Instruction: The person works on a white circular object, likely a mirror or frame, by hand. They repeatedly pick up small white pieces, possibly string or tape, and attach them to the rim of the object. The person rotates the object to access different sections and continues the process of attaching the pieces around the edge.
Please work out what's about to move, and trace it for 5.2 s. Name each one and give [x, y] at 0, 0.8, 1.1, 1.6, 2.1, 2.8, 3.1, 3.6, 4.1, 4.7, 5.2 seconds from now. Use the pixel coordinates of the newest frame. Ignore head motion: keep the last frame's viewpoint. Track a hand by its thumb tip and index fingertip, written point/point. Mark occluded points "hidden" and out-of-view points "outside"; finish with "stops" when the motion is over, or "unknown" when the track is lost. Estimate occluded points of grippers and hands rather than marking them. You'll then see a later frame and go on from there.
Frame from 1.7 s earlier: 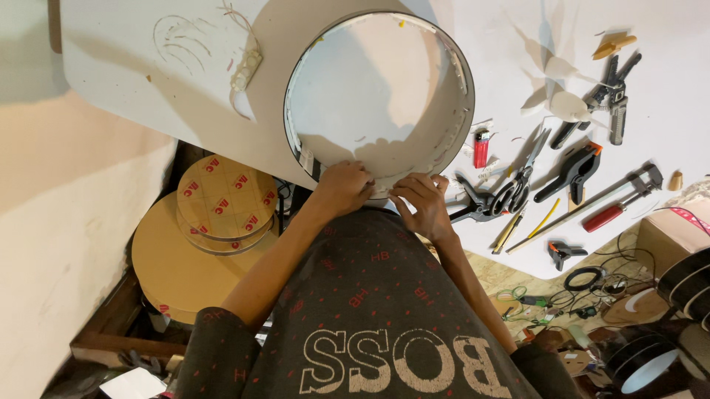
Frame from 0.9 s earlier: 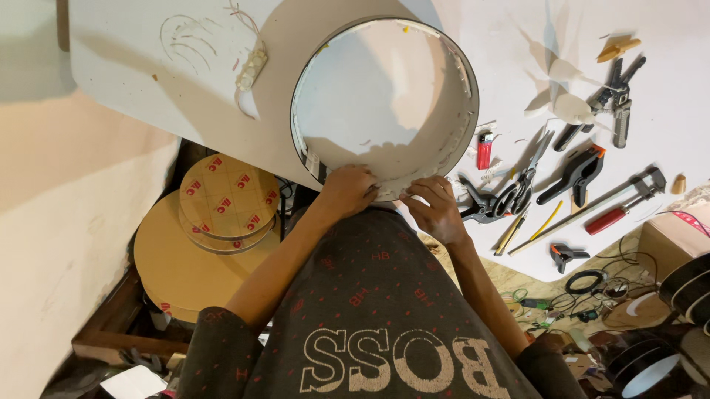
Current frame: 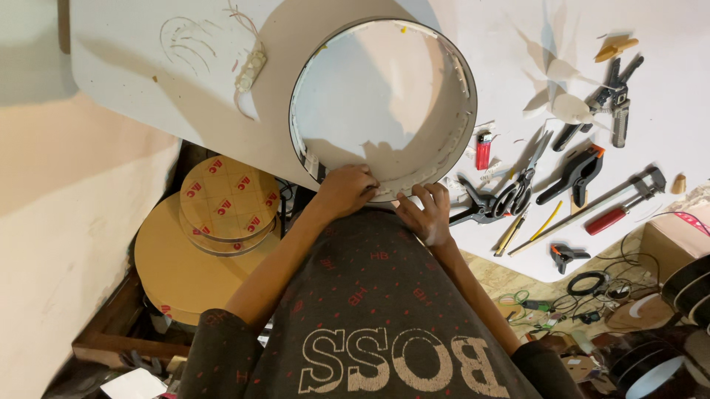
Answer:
round black-sided frame with white interior: [383, 111] [382, 111] [382, 110] [381, 111] [385, 114] [388, 124] [386, 113] [407, 125] [416, 163] [435, 144] [388, 146]
small white LED module with wires: [387, 191] [390, 192] [390, 191] [388, 195] [377, 203] hidden hidden hidden hidden [468, 220] [468, 220]
left hand: [376, 193]/[375, 191] [379, 194]/[379, 194] [383, 204]/[378, 192] [367, 196]/[373, 191] [366, 200]/[352, 202] [329, 165]/[294, 147] [304, 145]/[291, 125] [338, 79]/[342, 74] [319, 112]/[327, 130] [311, 116]/[312, 102] [303, 156]/[292, 127]
right hand: [402, 200]/[399, 197] [404, 199]/[400, 197] [406, 199]/[400, 197] [392, 204]/[397, 192] [382, 201]/[381, 193] [428, 192]/[442, 178] [450, 164]/[464, 143] [488, 200]/[534, 176] [481, 205]/[497, 213] [504, 198]/[537, 160] [451, 170]/[450, 160]

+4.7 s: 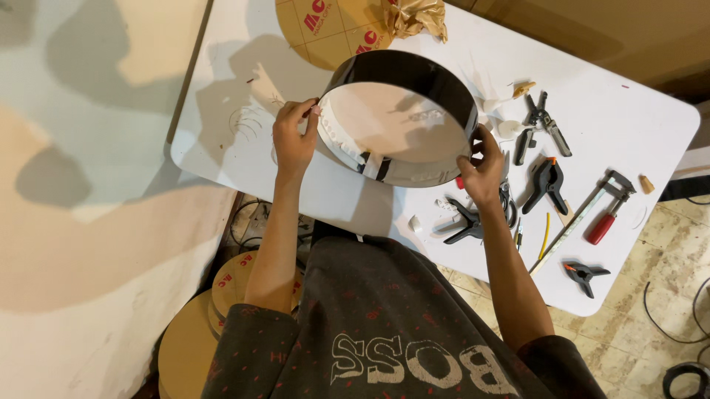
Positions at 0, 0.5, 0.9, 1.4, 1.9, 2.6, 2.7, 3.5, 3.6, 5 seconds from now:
round black-sided frame with white interior: [396, 120] [377, 160] [375, 156] [378, 161] [378, 161] [379, 150] [377, 145] [384, 139] [383, 140] [376, 148]
small white LED module with wires: [422, 116] [422, 116] [422, 116] [422, 116] [361, 102] [327, 129] [327, 129] [331, 138] [331, 139] [325, 156]
left hand: [317, 108]/[317, 101] [316, 162]/[308, 146] [313, 164]/[309, 147] [321, 130]/[320, 124] [327, 207]/[315, 214] [320, 128]/[315, 129] [317, 143]/[310, 141] [322, 134]/[316, 107] [324, 139]/[314, 113] [316, 162]/[315, 156]
right hand: [460, 160]/[470, 125] [433, 180]/[431, 175] [439, 159]/[444, 146] [392, 162]/[401, 151] [344, 141]/[348, 129] [363, 168]/[383, 135] [366, 167]/[377, 127] [317, 165]/[316, 156] stops

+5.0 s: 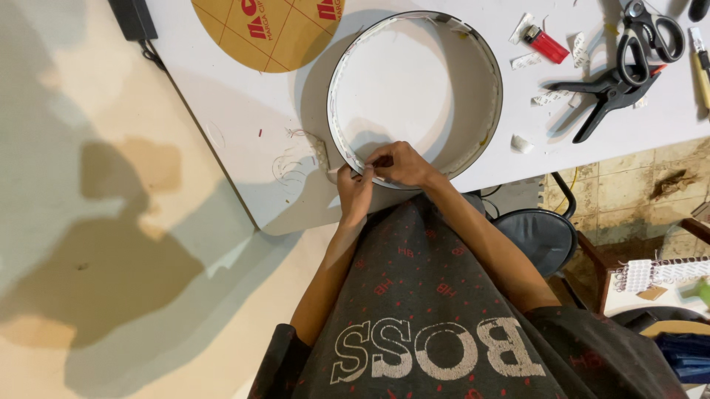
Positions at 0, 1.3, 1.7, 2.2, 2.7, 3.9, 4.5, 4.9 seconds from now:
round black-sided frame with white interior: [415, 100] [413, 101] [414, 101] [413, 102] [413, 102] [413, 101] [411, 107] [408, 114]
small white LED module with wires: [368, 168] [365, 165] [362, 165] [360, 166] [362, 169] [366, 172] [364, 177] [361, 183]
left hand: [366, 165]/[361, 156] [350, 160]/[352, 156] [348, 162]/[354, 162] [351, 160]/[349, 153] [357, 161]/[348, 156] [354, 163]/[354, 161] [360, 166]/[354, 165] [363, 173]/[343, 157]
right hand: [372, 171]/[365, 165] [368, 172]/[362, 164] [368, 171]/[361, 160] [369, 177]/[362, 166] [368, 175]/[361, 168] [377, 184]/[373, 178] stops

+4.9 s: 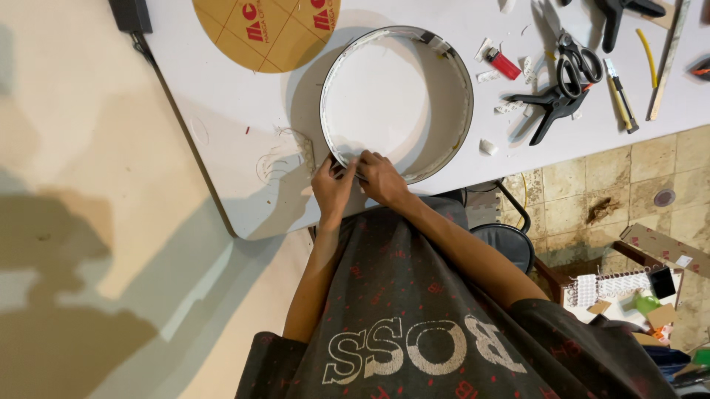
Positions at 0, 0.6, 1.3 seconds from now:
left hand: [355, 159]/[334, 148] [347, 157]/[337, 149] [357, 151]/[348, 153]

